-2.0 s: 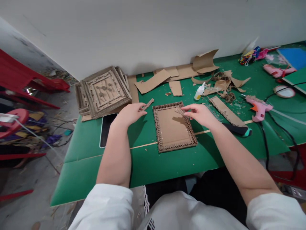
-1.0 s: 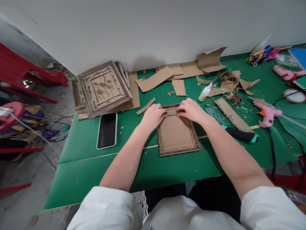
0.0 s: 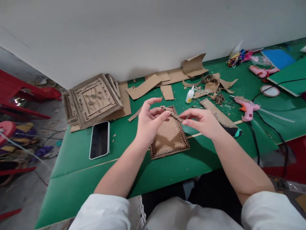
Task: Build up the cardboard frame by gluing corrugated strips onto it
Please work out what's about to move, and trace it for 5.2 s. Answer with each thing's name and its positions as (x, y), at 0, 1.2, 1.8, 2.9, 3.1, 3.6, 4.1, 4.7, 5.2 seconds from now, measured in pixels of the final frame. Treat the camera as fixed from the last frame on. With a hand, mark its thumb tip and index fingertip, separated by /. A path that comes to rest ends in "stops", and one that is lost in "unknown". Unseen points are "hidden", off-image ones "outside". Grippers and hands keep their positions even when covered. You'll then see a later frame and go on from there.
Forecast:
wider corrugated cardboard strip: (172, 114) (200, 118) (201, 119) (202, 122) (201, 122) (200, 116) stops
left hand: (170, 111)/(162, 100) (200, 123)/(202, 113) (200, 124)/(205, 116) (204, 123)/(197, 117) (205, 124)/(197, 117) (200, 123)/(199, 113) (201, 124)/(200, 114) (200, 124)/(201, 116) (201, 125)/(198, 115)
right hand: (180, 122)/(177, 116) (204, 118)/(201, 116) (202, 120)/(201, 121) (203, 118)/(201, 115) (202, 119)/(199, 115) (204, 119)/(199, 115) (203, 119)/(199, 115) (205, 120)/(201, 119) (207, 121)/(201, 123)

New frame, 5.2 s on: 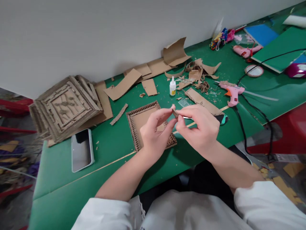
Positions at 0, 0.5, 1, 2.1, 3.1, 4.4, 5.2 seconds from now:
wider corrugated cardboard strip: (175, 113) (171, 109) (185, 136) (188, 129) (184, 120) stops
black and teal utility knife: (215, 119) (215, 119) (201, 119) (211, 123) (192, 119) (191, 121) (194, 122)
left hand: (177, 121)/(172, 110) (176, 117)/(173, 102) (184, 125)/(187, 122) (195, 145)/(189, 129) (189, 134)/(185, 121) (186, 132)/(182, 118) (186, 132)/(182, 119)
right hand: (182, 116)/(174, 119) (178, 116)/(169, 114) (203, 124)/(200, 115) (208, 130)/(211, 120) (193, 122)/(189, 110) (192, 122)/(188, 112) (197, 125)/(192, 114)

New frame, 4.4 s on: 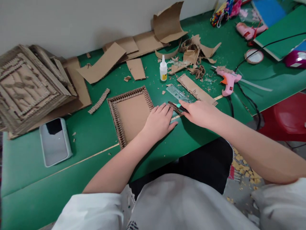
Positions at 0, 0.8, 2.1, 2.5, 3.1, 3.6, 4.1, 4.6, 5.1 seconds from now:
wider corrugated cardboard strip: (174, 109) (176, 109) (173, 106) (174, 106) (175, 106) (175, 106) (174, 106) (175, 107) (172, 103)
black and teal utility knife: (182, 111) (185, 113) (189, 114) (190, 117) (195, 121) (192, 118) (191, 118) (191, 121) (189, 116)
right hand: (183, 112)/(180, 100) (188, 115)/(184, 103) (190, 117)/(187, 105) (192, 120)/(189, 109) (195, 125)/(193, 114) (191, 121)/(189, 110) (191, 121)/(189, 111) (192, 126)/(190, 114) (189, 120)/(187, 110)

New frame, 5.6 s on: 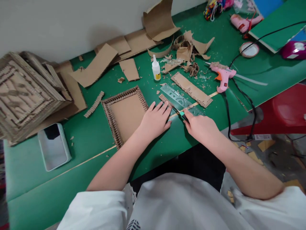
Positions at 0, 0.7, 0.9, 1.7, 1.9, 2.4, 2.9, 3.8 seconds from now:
wider corrugated cardboard strip: (166, 102) (167, 103) (166, 103) (170, 105) (168, 105) stops
cardboard frame with corrugated border: (128, 116) (128, 116) (127, 116) (128, 115) (127, 118) (113, 108) stops
black and teal utility knife: (184, 118) (194, 112) (182, 105) (180, 101) (181, 102) (172, 104) (176, 106) (170, 108)
left hand: (170, 121)/(171, 107) (171, 120)/(171, 109) (164, 115)/(163, 108) (166, 117)/(166, 104) (164, 130)/(162, 114) (147, 119)/(146, 108) (165, 114)/(167, 104) (164, 112)/(166, 104)
right hand: (186, 120)/(185, 109) (190, 116)/(190, 104) (182, 109)/(178, 95) (180, 104)/(174, 93) (178, 106)/(177, 97) (170, 107)/(170, 101) (177, 108)/(171, 97) (176, 114)/(169, 101)

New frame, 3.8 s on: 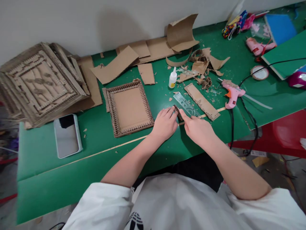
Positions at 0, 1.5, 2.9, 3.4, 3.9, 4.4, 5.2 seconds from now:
black and teal utility knife: (181, 117) (186, 124) (187, 121) (186, 121) (188, 126) (191, 130) (202, 122)
left hand: (174, 119)/(177, 112) (175, 122)/(177, 111) (177, 118)/(178, 115) (178, 122)/(180, 115) (178, 122)/(180, 115) (179, 123)/(181, 116) (185, 118)/(182, 117)
right hand: (186, 123)/(181, 110) (193, 134)/(186, 120) (193, 129)/(185, 117) (192, 132)/(186, 118) (196, 139)/(189, 125) (199, 143)/(191, 128) (202, 126)/(203, 112)

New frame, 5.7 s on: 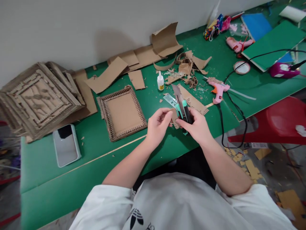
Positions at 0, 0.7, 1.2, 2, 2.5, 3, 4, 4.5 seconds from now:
wider corrugated cardboard strip: (175, 118) (164, 115) stops
black and teal utility knife: (185, 111) (188, 114) (174, 117) (171, 119) (172, 119) (174, 121) (187, 123) (176, 118)
left hand: (172, 112)/(172, 114) (169, 124)/(171, 118) (164, 122)/(163, 115) (164, 121)/(162, 114) (164, 121)/(162, 114) (164, 122)/(163, 113) (164, 123)/(165, 115) (165, 124)/(165, 116)
right hand: (176, 120)/(178, 111) (187, 120)/(186, 111) (178, 122)/(172, 113) (176, 123)/(170, 113) (178, 125)/(171, 115) (182, 127)/(175, 117) (192, 129)/(186, 119) (181, 123)/(175, 113)

